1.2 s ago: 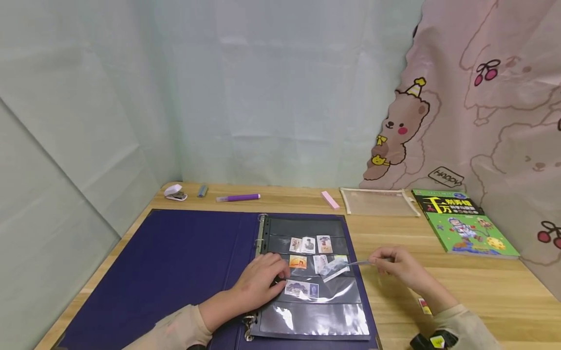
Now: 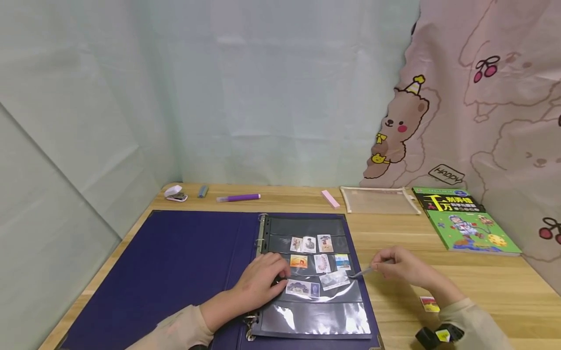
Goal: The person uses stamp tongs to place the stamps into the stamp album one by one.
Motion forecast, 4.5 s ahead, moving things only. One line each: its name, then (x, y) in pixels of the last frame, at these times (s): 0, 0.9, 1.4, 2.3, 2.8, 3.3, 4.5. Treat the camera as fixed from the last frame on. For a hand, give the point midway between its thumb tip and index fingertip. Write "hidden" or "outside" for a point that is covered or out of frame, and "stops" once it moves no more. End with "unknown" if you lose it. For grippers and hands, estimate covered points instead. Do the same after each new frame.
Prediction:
metal stamp tongs: (365, 271) (353, 261) (354, 265) (357, 264) (358, 262) (364, 255) (419, 278)
left hand: (278, 280) (278, 281) (278, 281) (278, 281) (278, 281) (279, 281) (279, 303)
right hand: (365, 270) (349, 257) (350, 260) (352, 257) (354, 255) (362, 251) (421, 277)

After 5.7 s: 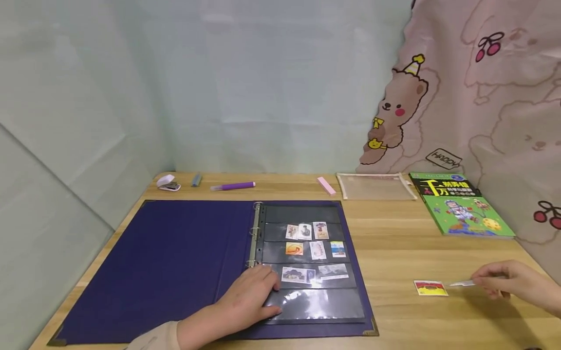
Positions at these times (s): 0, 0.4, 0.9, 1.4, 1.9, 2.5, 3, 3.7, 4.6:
metal stamp tongs: (465, 283) (475, 289) (465, 288) (460, 287) (455, 281) (436, 267) (412, 258) (372, 257) (338, 267)
red and yellow stamp: (430, 288) (430, 288) (430, 288) (430, 288) (419, 283) (399, 271) (377, 264) (337, 268) (307, 283)
right hand: (467, 283) (478, 289) (471, 287) (467, 288) (462, 281) (440, 266) (414, 257) (373, 253) (337, 266)

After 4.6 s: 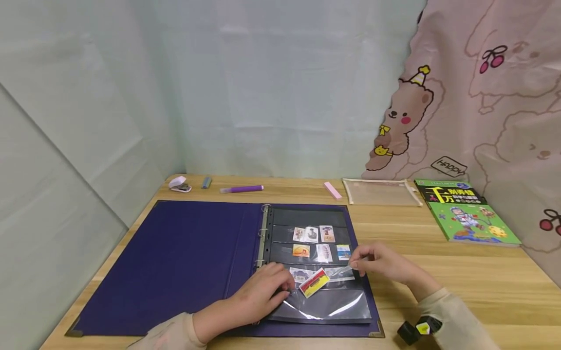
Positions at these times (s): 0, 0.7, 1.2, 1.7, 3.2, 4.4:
metal stamp tongs: (345, 268) (348, 281) (344, 271) (345, 276) (352, 276) (369, 252)
red and yellow stamp: (314, 283) (318, 294) (318, 295) (319, 296) (322, 302) (323, 302)
right hand: (344, 267) (346, 275) (343, 266) (342, 272) (350, 271) (368, 255)

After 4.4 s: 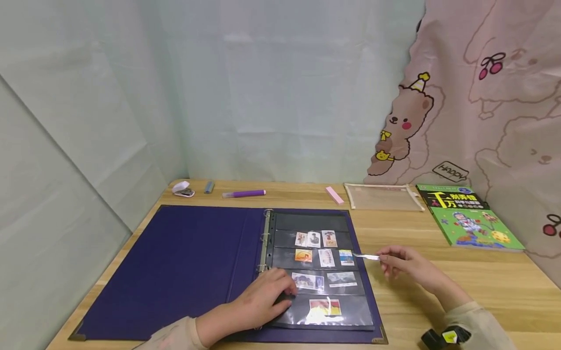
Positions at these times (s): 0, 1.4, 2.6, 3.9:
metal stamp tongs: (371, 257) (400, 241) (398, 250) hidden
right hand: (370, 259) (400, 247) (399, 254) unknown

